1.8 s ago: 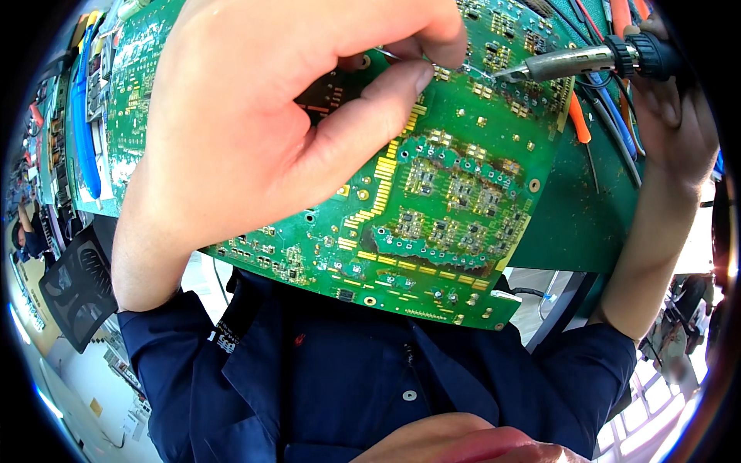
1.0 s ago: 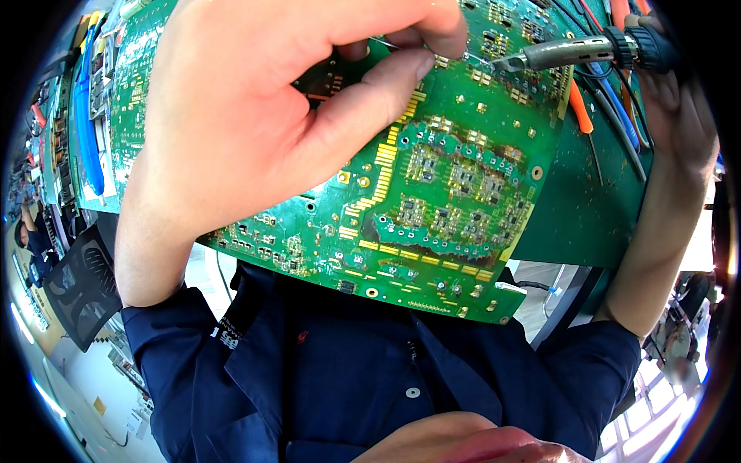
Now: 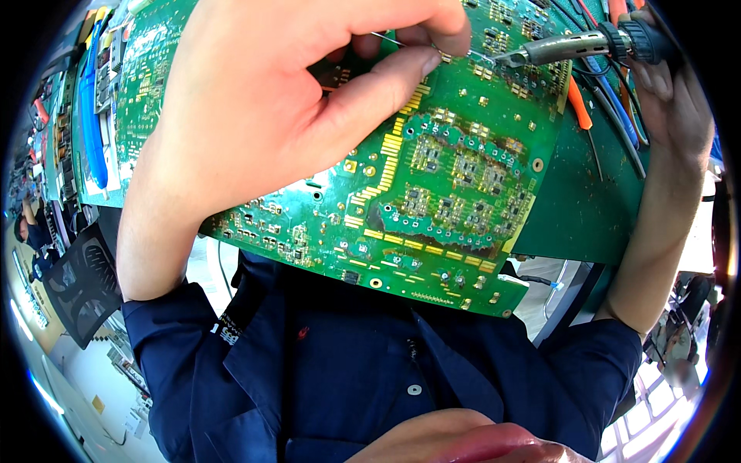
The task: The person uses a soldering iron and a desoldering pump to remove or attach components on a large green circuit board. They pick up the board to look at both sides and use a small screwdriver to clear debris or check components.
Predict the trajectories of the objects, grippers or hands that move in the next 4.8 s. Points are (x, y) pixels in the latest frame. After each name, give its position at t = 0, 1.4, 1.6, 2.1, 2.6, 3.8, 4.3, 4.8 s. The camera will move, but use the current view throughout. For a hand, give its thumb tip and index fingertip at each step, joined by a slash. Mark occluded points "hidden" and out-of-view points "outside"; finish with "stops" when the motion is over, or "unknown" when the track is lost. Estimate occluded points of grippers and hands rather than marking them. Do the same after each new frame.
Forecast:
left hand: (407, 49)/(443, 32) (423, 41)/(451, 26) (419, 44)/(445, 30) (422, 50)/(455, 37) (413, 14)/outside (404, 10)/outside (395, 11)/outside (395, 15)/outside

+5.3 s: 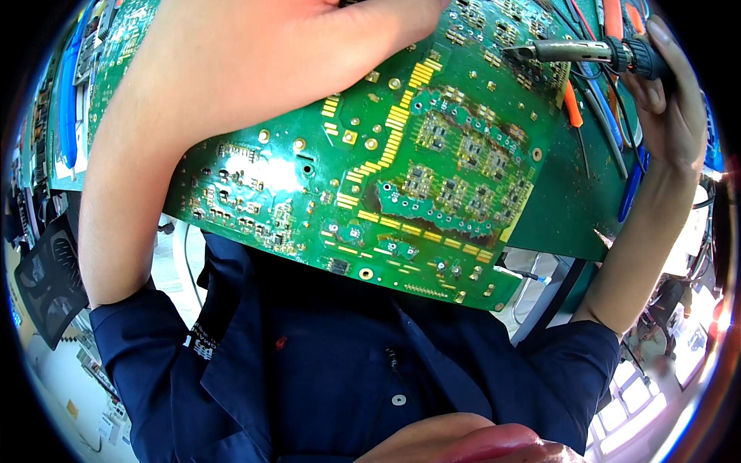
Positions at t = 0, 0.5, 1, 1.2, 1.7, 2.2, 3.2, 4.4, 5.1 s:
soldering iron: (625, 56) (627, 51) (621, 42) (620, 42) (620, 39) (621, 36) (615, 29) (608, 33) (580, 23)
blue desoldering pump: (67, 83) (67, 83) (67, 83) (67, 83) (67, 83) (91, 66) hidden hidden hidden

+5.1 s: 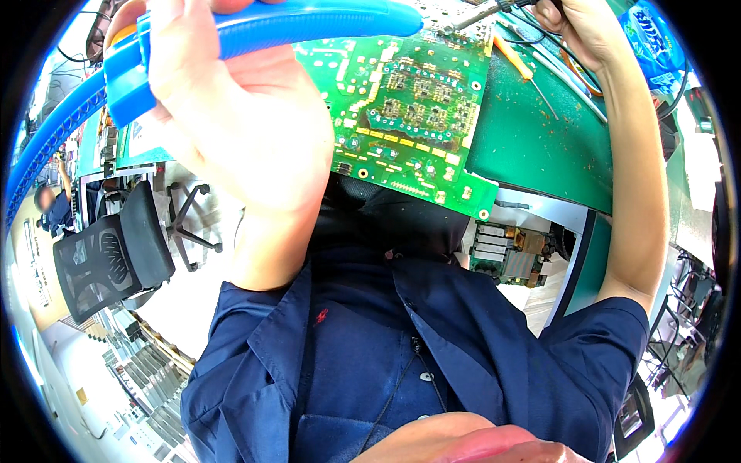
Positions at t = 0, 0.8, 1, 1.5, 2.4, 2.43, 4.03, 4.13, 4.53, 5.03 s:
soldering iron: (507, 5) (482, 18) (485, 18) (520, 3) outside outside hidden (589, 34) outside hidden
blue desoldering pump: (145, 64) (206, 68) (204, 59) (208, 57) (224, 98) (230, 97) (196, 115) (195, 118) (192, 133) (113, 146)
left hand: (144, 34)/outside (210, 8)/outside outside outside (286, 48)/(225, 28) (285, 58)/(227, 32) (160, 148)/(163, 108) (160, 151)/(161, 112) (160, 162)/(157, 123) (132, 133)/(107, 131)

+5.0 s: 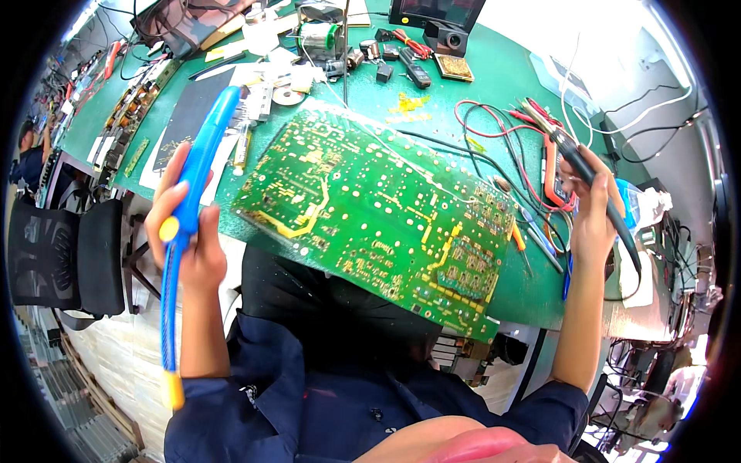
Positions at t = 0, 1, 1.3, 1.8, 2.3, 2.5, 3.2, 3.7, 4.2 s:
soldering iron: (579, 163) (463, 41) (445, 42) (442, 41) (452, 44) (455, 45) (466, 48) (454, 39) hidden
blue desoldering pump: (188, 206) (215, 177) (222, 174) (226, 173) (200, 124) (202, 115) (191, 126) stops
left hand: (211, 203)/(181, 181) (225, 177)/(220, 164) (223, 185)/(224, 163) (226, 178)/(228, 158) (207, 109)/(203, 97) (197, 123)/(211, 95) (282, 186)/(271, 151) (277, 189)/(266, 158) (278, 187)/(265, 159)
right hand: (604, 171)/(581, 149) (473, 35)/(472, 42) (470, 50)/(466, 62) (488, 76)/(475, 87) (530, 273)/(531, 256) (540, 283)/(541, 267) (496, 72)/(501, 67) (484, 49)/(488, 43) (483, 76)/(504, 46)

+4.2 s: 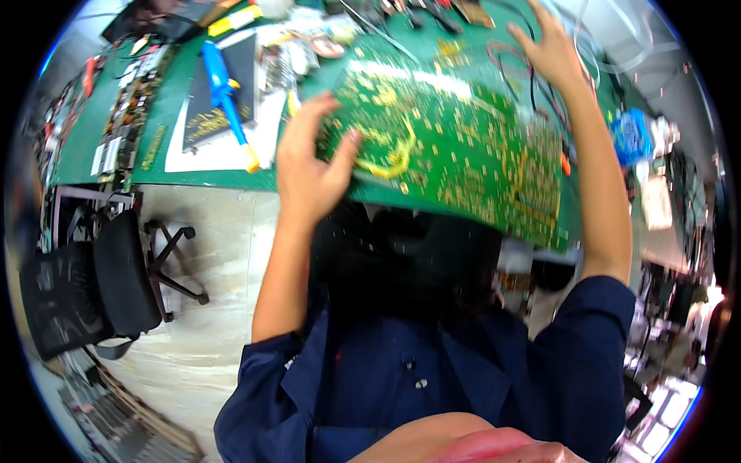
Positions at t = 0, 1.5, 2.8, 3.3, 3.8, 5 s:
large green circuit board: (452, 145) (418, 179) (396, 230) (398, 232) (397, 231) (391, 239)
left hand: (354, 132)/(335, 106) (459, 276)/(458, 285) (407, 304)/(411, 316) (406, 304)/(410, 315) (405, 301)/(407, 315) (404, 307)/(410, 316)
right hand: (517, 23)/outside (525, 259)/(522, 247) (510, 278)/(499, 261) (508, 282)/(500, 267) (511, 280)/(500, 267) (502, 287)/(501, 268)

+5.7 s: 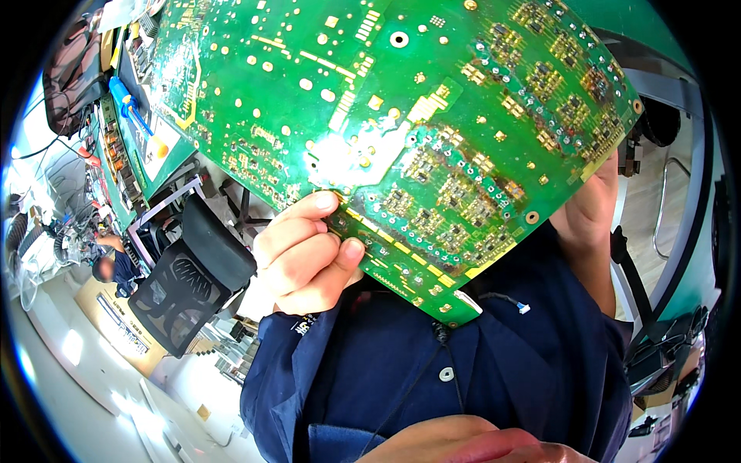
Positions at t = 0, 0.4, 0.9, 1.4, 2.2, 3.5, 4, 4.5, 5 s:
large green circuit board: (365, 110) (359, 113) (358, 109) (372, 113) (378, 108) (376, 106) (375, 109) (349, 75) (309, 57)
left hand: (368, 225)/(359, 249) (366, 226)/(356, 245) (366, 229)/(355, 246) (363, 238)/(363, 259) (400, 245)/(401, 257) (413, 232)/(426, 233) (417, 234)/(428, 236) (402, 246)/(423, 237) (394, 222)/(407, 209)
right hand: (578, 158)/(563, 115) (572, 160)/(556, 116) (583, 158)/(565, 118) (600, 165)/(580, 141) (558, 141)/(568, 109) (567, 147)/(556, 115) (568, 143)/(558, 114) (607, 143)/(574, 88) (631, 77)/(608, 86)

